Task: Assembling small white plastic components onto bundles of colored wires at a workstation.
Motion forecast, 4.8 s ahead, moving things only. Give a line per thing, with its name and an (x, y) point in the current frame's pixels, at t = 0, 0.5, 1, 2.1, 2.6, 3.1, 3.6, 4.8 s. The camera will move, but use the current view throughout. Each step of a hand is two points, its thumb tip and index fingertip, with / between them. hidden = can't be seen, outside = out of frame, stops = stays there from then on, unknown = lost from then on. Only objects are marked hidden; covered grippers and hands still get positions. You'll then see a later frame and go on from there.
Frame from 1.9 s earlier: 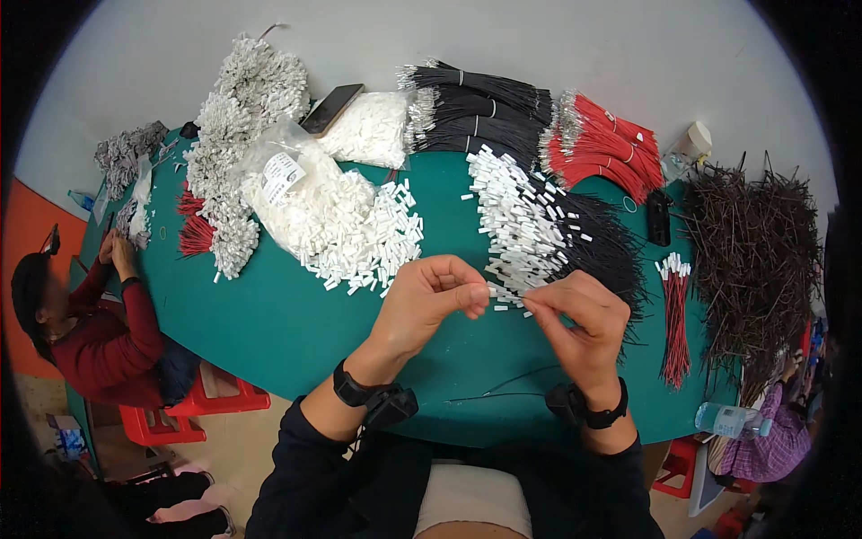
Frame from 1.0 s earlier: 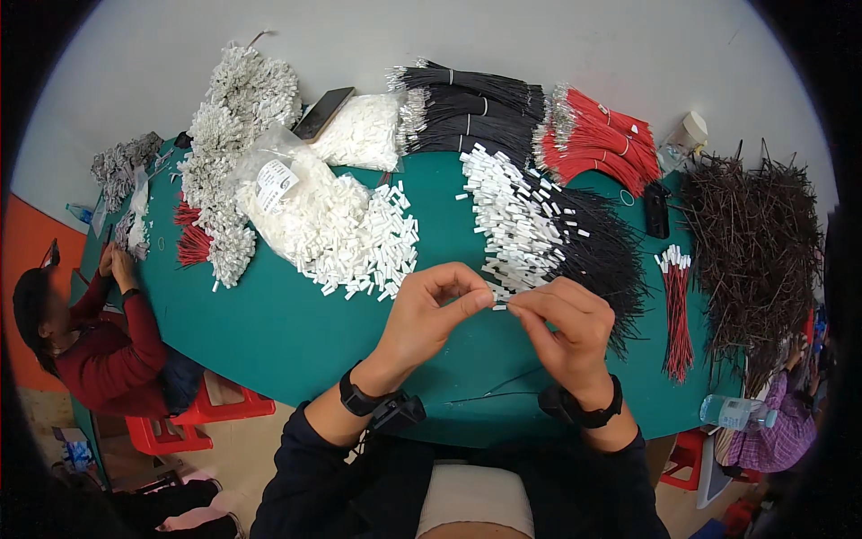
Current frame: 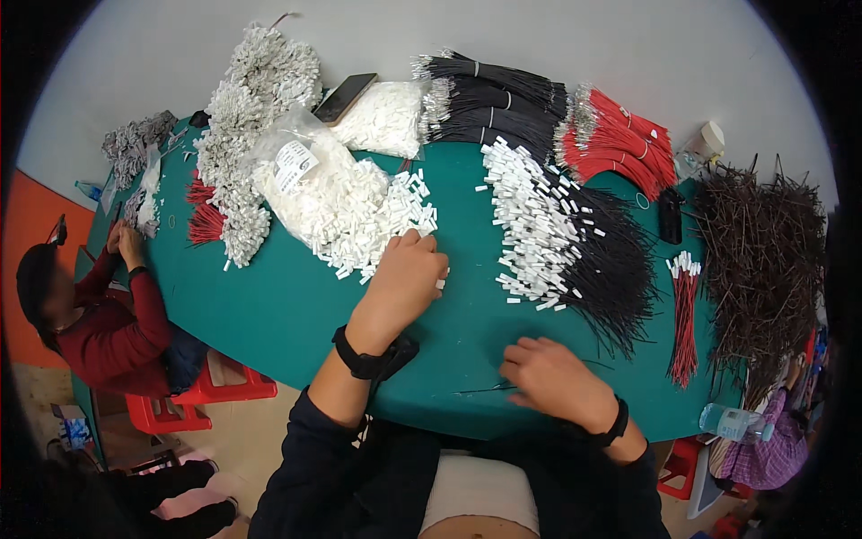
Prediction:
black wire with metal terminal: hidden hidden (519, 354) (529, 281) (527, 280) (524, 281) (529, 280) (520, 284)
left hand: (433, 286)/(437, 277) (433, 282)/(436, 278) (435, 288)/(437, 280) (495, 281)/(506, 265) (494, 278)/(500, 272) (494, 279)/(497, 274) (488, 267)/(496, 254) (494, 282)/(501, 257)
right hand: (515, 391)/(516, 379) (504, 385)/(512, 383) (501, 356)/(494, 348) (535, 285)/(534, 273) (532, 285)/(533, 275) (526, 289)/(527, 279) (533, 283)/(535, 276) (525, 289)/(526, 283)

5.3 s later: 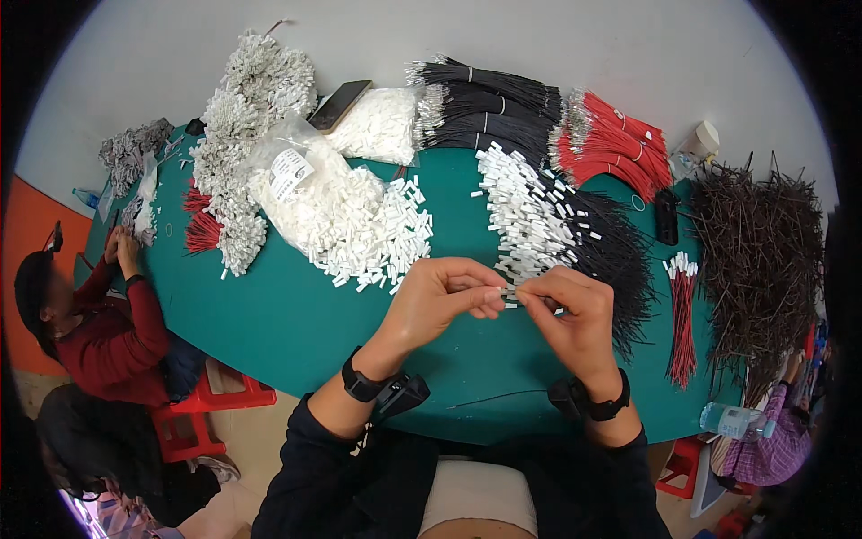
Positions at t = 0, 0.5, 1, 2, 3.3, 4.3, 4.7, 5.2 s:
black wire with metal terminal: (509, 393) (509, 393) (509, 393) (530, 393) (524, 281) (523, 290) stops
left hand: (493, 293)/(501, 284) (493, 290)/(498, 285) (496, 295)/(498, 289) (430, 290)/(431, 285) (485, 278)/(491, 269) (486, 283)/(488, 279) (491, 287)/(489, 286) (492, 290)/(489, 287)
right hand: (527, 294)/(526, 288) (527, 296)/(524, 288) (525, 296)/(525, 289) (478, 411)/(477, 405) (530, 284)/(528, 276) (529, 295)/(528, 286) stops

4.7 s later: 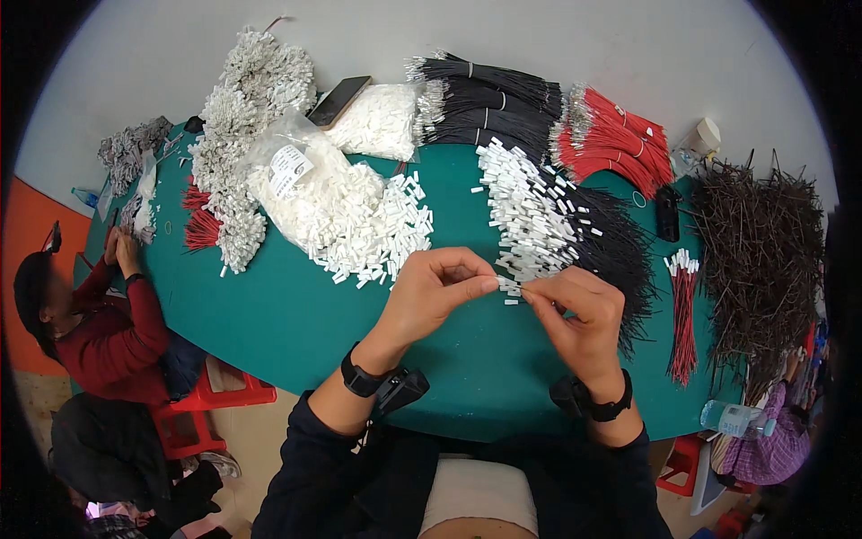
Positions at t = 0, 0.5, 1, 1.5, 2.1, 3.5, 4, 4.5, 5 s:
black wire with metal terminal: (527, 287) (526, 287) (523, 286) (523, 287) (579, 300) hidden hidden hidden hidden
small white plastic sleeve: (501, 282) (504, 284) (509, 285) (506, 285) (552, 289) hidden hidden hidden hidden
pile of loose white plastic sleeves: (392, 232) (392, 232) (392, 232) (392, 232) (392, 232) (344, 211) (348, 233) stops
small white plastic sleeve: hidden hidden hidden hidden hidden hidden (336, 303) (320, 271) (495, 275)
left hand: (492, 283)/(491, 281) (494, 286)/(491, 283) (497, 289)/(494, 286) (497, 286)/(494, 280) (465, 279)/(466, 261) (389, 264)/(384, 250) (331, 296)/(309, 272) (332, 276)/(327, 266) (492, 279)/(498, 275)
right hand: (532, 295)/(532, 285) (533, 291)/(530, 284) (527, 293)/(525, 284) (523, 294)/(522, 285) (568, 291)/(571, 275) (365, 187)/(377, 170) (425, 248)/(421, 210) (483, 309)/(476, 255) (608, 317)/(616, 288)

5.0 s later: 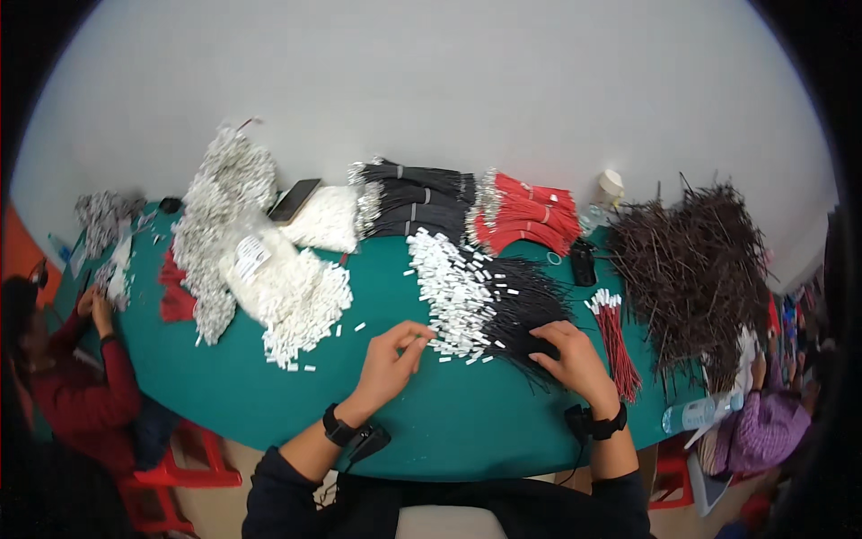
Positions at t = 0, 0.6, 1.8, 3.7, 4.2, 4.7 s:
small white plastic sleeve: (427, 337) (423, 347) (431, 350) stops
single red wire: hidden hidden (488, 171) (435, 194) (421, 204) (421, 204)
left hand: (425, 340)/(430, 337) (421, 347)/(424, 344) (430, 353)/(433, 351) stops
right hand: (535, 358)/(536, 332) (558, 240)/(557, 222) (497, 175)/(500, 170) (443, 198)/(444, 193) (515, 192)/(519, 190) (551, 213)/(552, 211)

